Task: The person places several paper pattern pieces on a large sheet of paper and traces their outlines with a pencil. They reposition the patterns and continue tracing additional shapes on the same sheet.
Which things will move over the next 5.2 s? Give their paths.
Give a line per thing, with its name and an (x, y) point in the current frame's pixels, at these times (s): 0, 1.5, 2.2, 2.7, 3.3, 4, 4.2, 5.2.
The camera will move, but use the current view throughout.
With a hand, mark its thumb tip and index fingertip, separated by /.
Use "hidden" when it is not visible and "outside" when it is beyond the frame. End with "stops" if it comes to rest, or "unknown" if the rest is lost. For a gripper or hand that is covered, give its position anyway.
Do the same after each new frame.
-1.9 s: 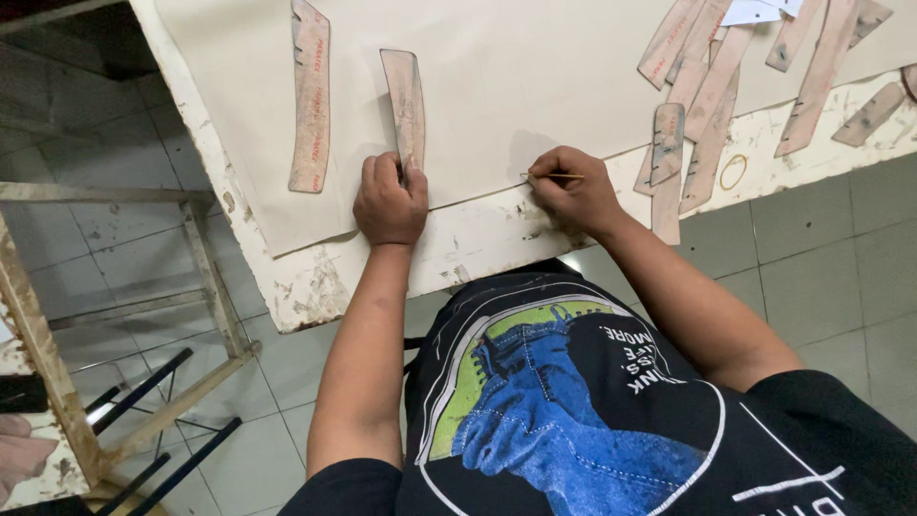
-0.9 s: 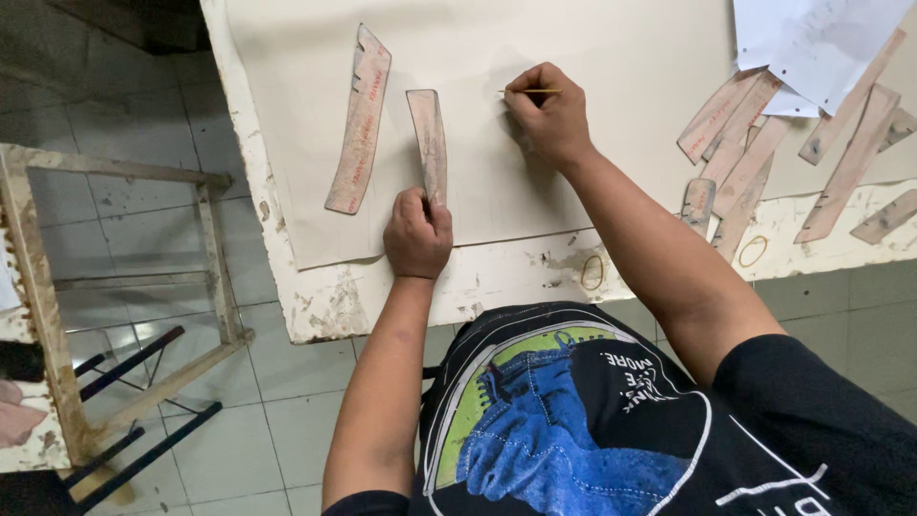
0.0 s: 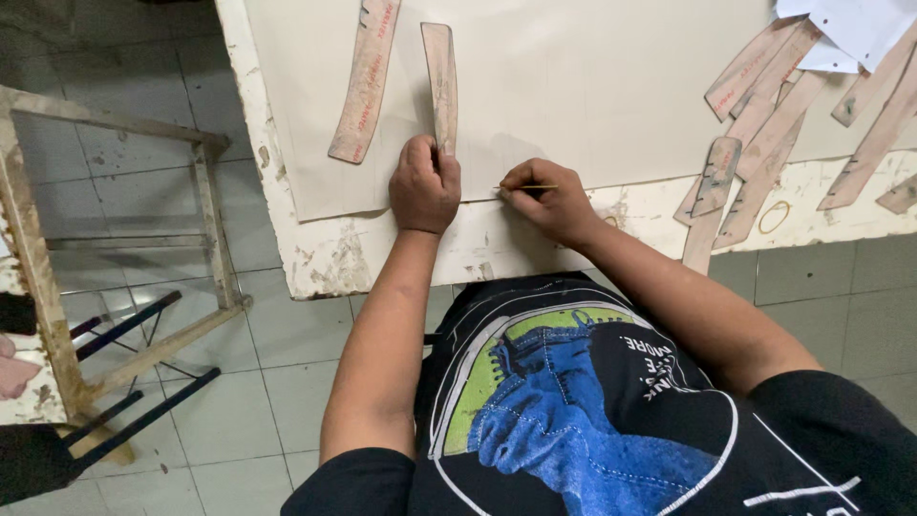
thin yellow pencil: (530, 188) hidden hidden hidden hidden (811, 164) hidden hidden
tapered curved pattern piece: (443, 89) (414, 95) (467, 104) stops
short smudged pattern piece: (718, 175) (720, 150) (639, 67) (639, 67) (639, 67) (639, 67) (639, 67) (671, 51)
tapered pattern strip with red lettering: (771, 83) (771, 83) (771, 83) (771, 83) (771, 83) (771, 83) (771, 83) (794, 55)
long wide pink pattern strip: (877, 136) (877, 136) (877, 136) (877, 136) (877, 136) (877, 136) (891, 122) (870, 125)
plain pink pattern strip: (778, 126) (778, 126) (778, 126) (764, 149) (802, 139) (889, 150) stops
pink pattern strip with dark smudge: (875, 77) (875, 77) (875, 77) (872, 93) (888, 113) stops
left hand: (445, 152)/(435, 146) (440, 148)/(419, 123) (621, 124)/(618, 67) (616, 126)/(604, 69) (614, 127)/(601, 72) (616, 129)/(601, 76) (615, 129)/(601, 76) (639, 128)/(657, 73)
right hand: (507, 194)/(511, 188) (703, 186)/(747, 158) (695, 108)/(716, 66) (743, 145)/(789, 114) (774, 171)/(792, 167) (777, 176)/(820, 169) (750, 174)/(812, 155) (762, 87)/(780, 88)

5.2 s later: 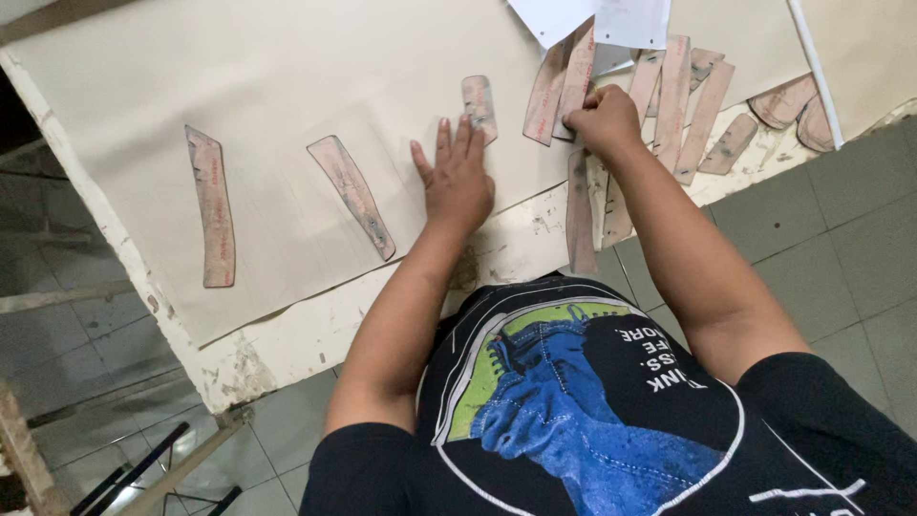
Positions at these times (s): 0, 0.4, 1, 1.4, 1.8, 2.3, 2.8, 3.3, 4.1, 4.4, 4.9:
short smudged pattern piece: (479, 107) (553, 125) stops
straight pattern strip with red lettering: (546, 92) (533, 144) (458, 152) (446, 158) (444, 159) (445, 159) (445, 161) (445, 160) (443, 157) (444, 156) (437, 135)
left hand: (479, 174)/(475, 127) (506, 186)/(500, 150) (423, 204)/(405, 168) (456, 207)/(440, 167) (456, 209)/(440, 170) (455, 209)/(440, 170) (455, 209)/(440, 170) (457, 209)/(442, 171) (454, 203)/(459, 174) (453, 200)/(454, 165) (485, 195)/(457, 163)
right hand: (562, 112)/(580, 106) (549, 176)/(552, 174) (480, 187)/(490, 184) (478, 192)/(470, 164) (476, 195)/(464, 166) (475, 195)/(465, 166) (477, 195)/(465, 166) (476, 195)/(465, 167) (475, 196)/(465, 169) (474, 181)/(469, 162) (431, 165)/(438, 159)

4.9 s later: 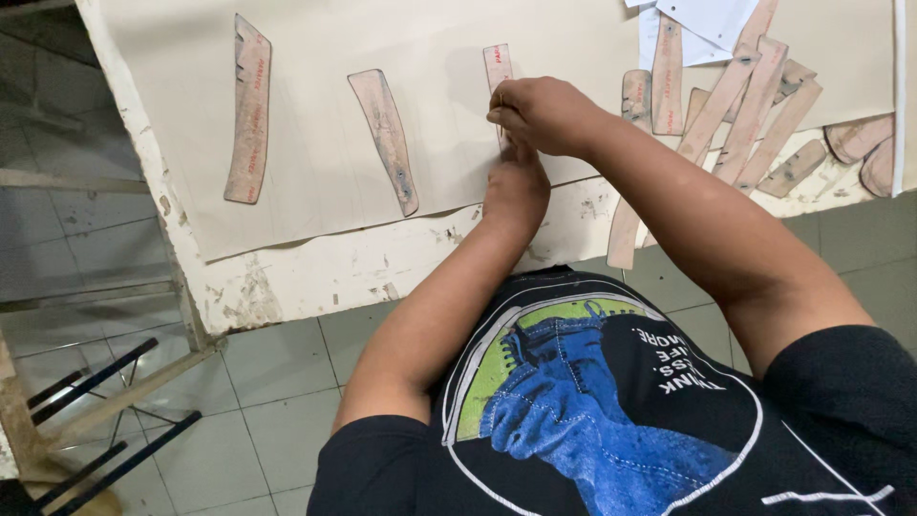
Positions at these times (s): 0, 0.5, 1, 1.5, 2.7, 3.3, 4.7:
thin yellow pencil: hidden hidden hidden hidden (542, 166) (541, 190) hidden
straight pattern strip with red lettering: (500, 89) (506, 105) (506, 97) (508, 90) (515, 114) (516, 116) (507, 107)
left hand: (533, 164)/(511, 124) (532, 150)/(518, 127) (529, 144)/(528, 134) (522, 146)/(525, 130) (518, 169)/(515, 105) (517, 166)/(514, 105) (501, 119)/(510, 120)
right hand: (492, 117)/(498, 114) (482, 72)/(490, 70) (486, 43)/(490, 39) (500, 34)/(503, 31) (548, 175)/(548, 170) (544, 198)/(545, 190) (509, 159)/(509, 153)

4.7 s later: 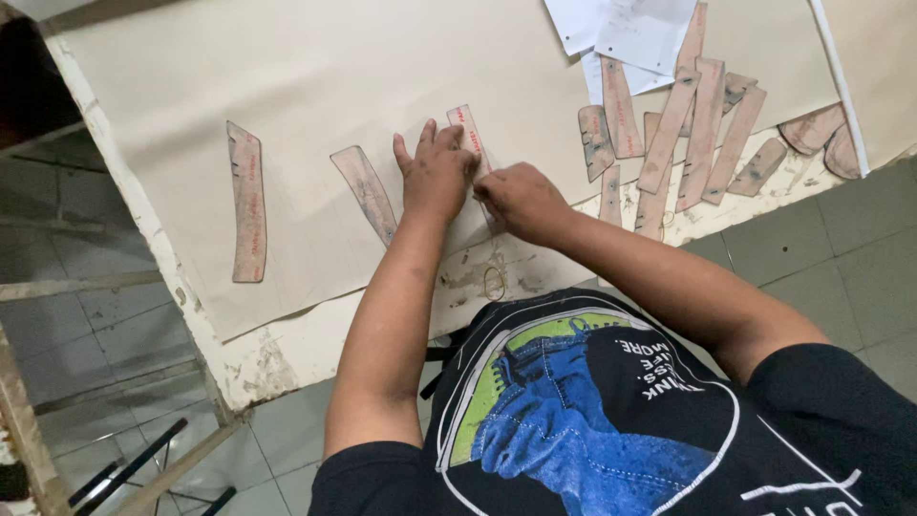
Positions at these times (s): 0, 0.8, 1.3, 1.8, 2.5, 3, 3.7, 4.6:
thin yellow pencil: hidden hidden hidden (536, 174) (553, 155) (546, 156) hidden hidden
straight pattern strip with red lettering: (474, 155) (485, 171) (493, 151) (495, 153) (496, 131) (520, 151) stops
left hand: (470, 166)/(479, 165) (470, 166)/(476, 165) (488, 170)/(485, 139) (512, 172)/(487, 137) (493, 160)/(483, 153) (510, 181)/(494, 137) (514, 183)/(498, 129) (516, 187)/(508, 154)
right hand: (482, 202)/(481, 196) (498, 219)/(504, 215) (520, 213)/(517, 158) (540, 207)/(527, 160) (540, 175)/(537, 160) (540, 178)/(536, 146) (539, 185)/(527, 146) (538, 187)/(527, 149)

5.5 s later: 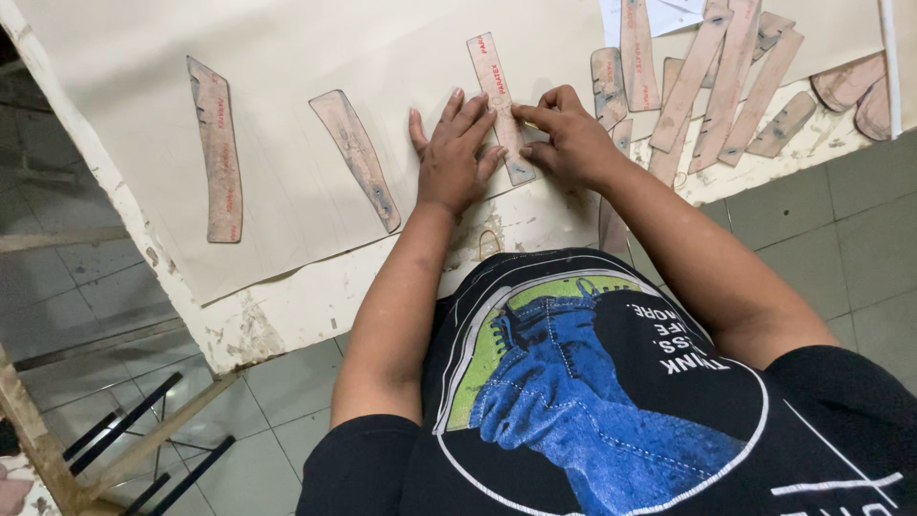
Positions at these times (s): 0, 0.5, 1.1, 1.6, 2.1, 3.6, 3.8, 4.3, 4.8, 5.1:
thin yellow pencil: hidden hidden (511, 40) (477, 26) (477, 26) (545, 176) (532, 185) (531, 178) (607, 96) (599, 96)
straight pattern strip with red lettering: (500, 109) (500, 108) (501, 107) (497, 98) (497, 97) (504, 109) (502, 108) (501, 107) (467, 77) (466, 78)
left hand: (503, 152)/(494, 114) (503, 153)/(495, 117) (496, 147)/(492, 109) (491, 128)/(499, 96) (492, 128)/(500, 97) (514, 170)/(503, 102) (512, 171)/(502, 102) (513, 170)/(502, 103) (481, 146)/(446, 104) (461, 140)/(435, 109)
right hand: (528, 153)/(516, 108) (526, 154)/(515, 109) (509, 27)/(505, 29) (475, 12)/(472, 16) (479, 22)/(480, 19) (548, 183)/(546, 179) (538, 195)/(533, 186) (541, 185)/(538, 180) (605, 114)/(595, 103) (596, 110)/(587, 101)

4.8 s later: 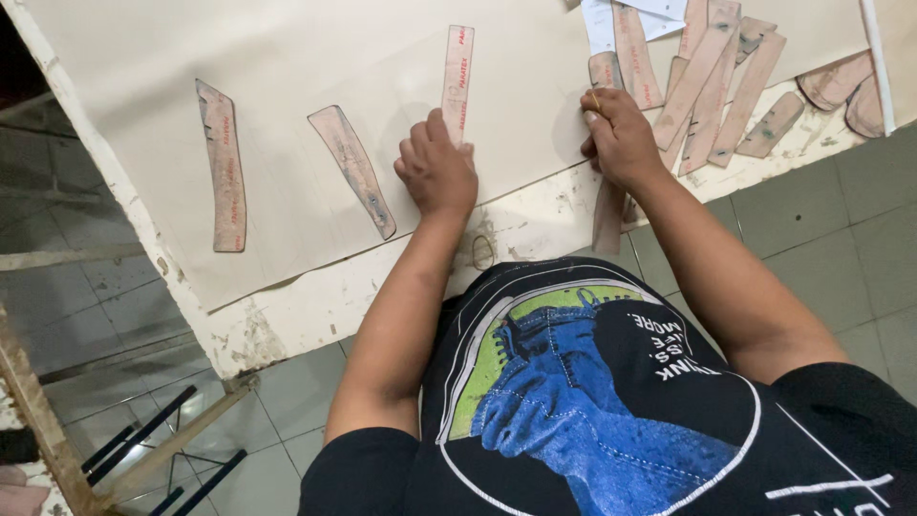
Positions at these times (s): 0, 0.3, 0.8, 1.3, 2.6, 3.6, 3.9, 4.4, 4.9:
thin yellow pencil: (590, 102) (583, 103) (561, 137) (549, 120) (539, 127) (537, 131) (537, 130) (508, 42) (493, 32)
straight pattern strip with red lettering: (456, 89) (455, 90) (525, 136) (515, 107) stops
left hand: (471, 154)/(436, 115) (452, 148)/(426, 120) (501, 122)/(503, 103) (518, 155)/(500, 98) (520, 155)/(498, 98) (518, 155)/(507, 106) (525, 164)/(513, 115) stops
right hand: (589, 119)/(579, 109) (581, 116)/(573, 108) (549, 151)/(547, 156) (533, 142)/(542, 125) (540, 150)/(533, 121) (540, 150)/(532, 122) (540, 153)/(532, 124) (514, 19)/(511, 25) (486, 14)/(486, 20)

